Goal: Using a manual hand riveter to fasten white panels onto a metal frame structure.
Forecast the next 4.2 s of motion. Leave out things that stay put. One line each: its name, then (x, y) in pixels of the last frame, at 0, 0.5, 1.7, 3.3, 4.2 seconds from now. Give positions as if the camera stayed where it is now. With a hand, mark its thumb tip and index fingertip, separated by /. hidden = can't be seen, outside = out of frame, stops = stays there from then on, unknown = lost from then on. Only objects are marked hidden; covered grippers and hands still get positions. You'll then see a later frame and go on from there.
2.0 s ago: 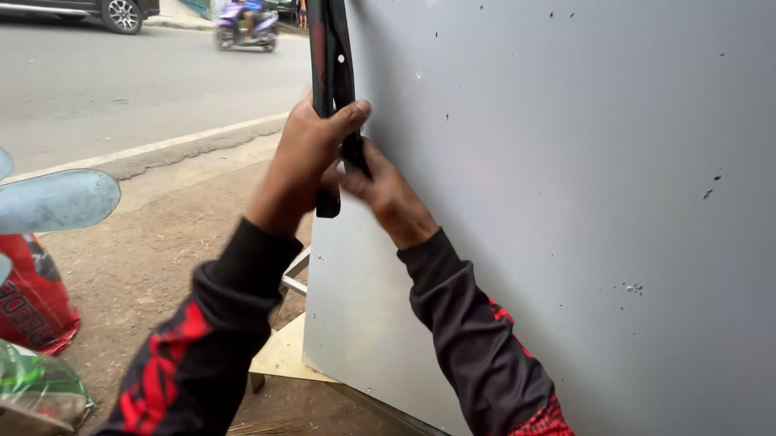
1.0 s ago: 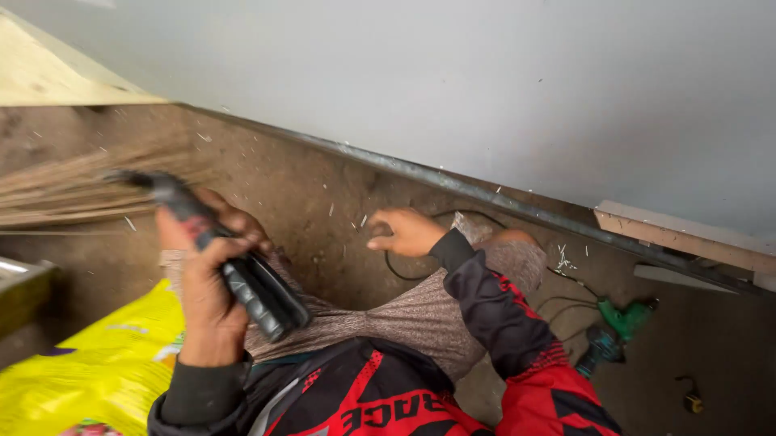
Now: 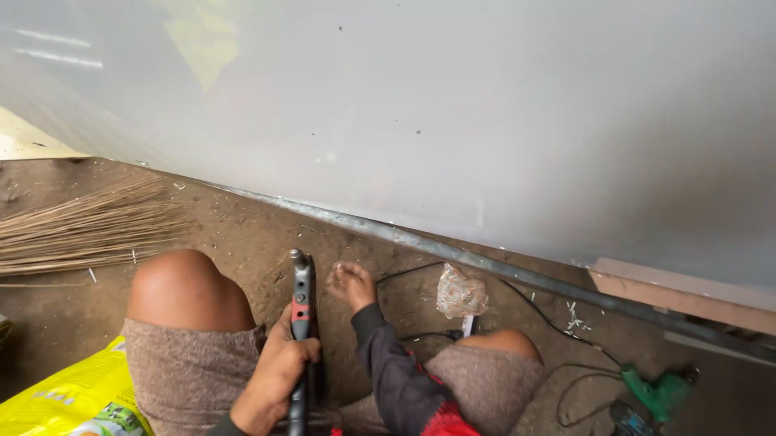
black and red hand riveter: (301, 325) (339, 330) hidden (599, 322) hidden
silver blind rivet: hidden (386, 292) (404, 277) (577, 89) hidden
left hand: (313, 357)/(319, 306) (333, 397)/(339, 309) unknown
right hand: (339, 276)/(336, 270) (377, 307)/(377, 298) (395, 290)/(398, 276) outside/(597, 321) unknown

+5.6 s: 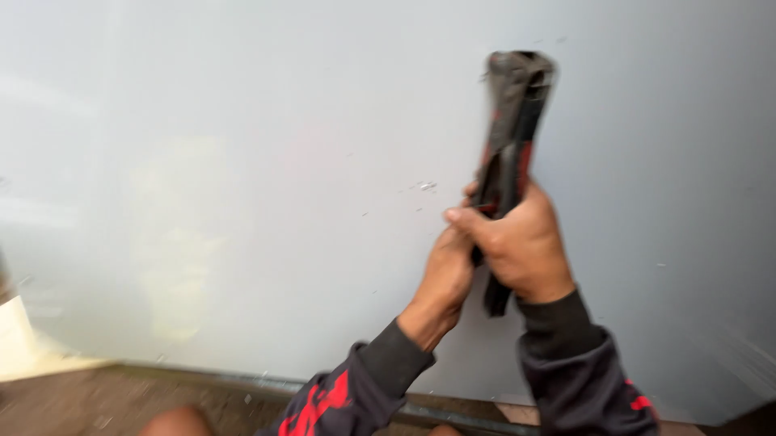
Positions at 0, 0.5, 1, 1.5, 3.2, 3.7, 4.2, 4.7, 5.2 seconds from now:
black and red hand riveter: (507, 167) (473, 396) outside outside outside outside outside outside outside
left hand: (468, 203)/(497, 213) outside/(422, 430) outside outside outside unknown
right hand: (448, 211)/(477, 181) outside/(399, 382) outside/(345, 421) outside outside outside outside outside outside

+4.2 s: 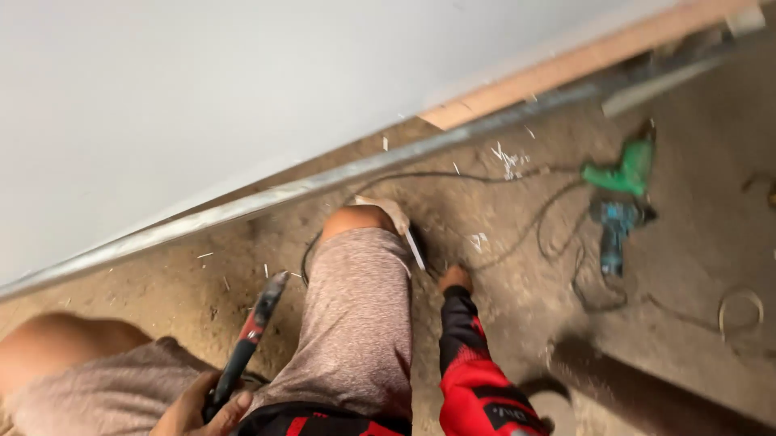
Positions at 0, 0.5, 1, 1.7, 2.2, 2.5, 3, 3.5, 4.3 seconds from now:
black and red hand riveter: (247, 339) (250, 324) (198, 333) (200, 336) (284, 317) (387, 229) (392, 161) (400, 149) (399, 166)
silver blind rivet: hidden hidden hidden (165, 276) (301, 209) (400, 119) (420, 45) hidden hidden
left hand: (246, 401)/(240, 388) (241, 405)/(250, 384) (205, 403)/(217, 388) (204, 406)/(214, 397) (269, 398)/(288, 380) (342, 261)/(324, 292) (344, 180)/(327, 208) (349, 165)/(342, 183) (353, 176)/(342, 179)
right hand: (443, 277)/(449, 276) (358, 259)/(353, 253) outside (166, 269)/(160, 253) (271, 362)/(287, 299) (392, 237)/(369, 198) (405, 148)/(380, 122) (388, 181)/(406, 161) (364, 168)/(368, 156)

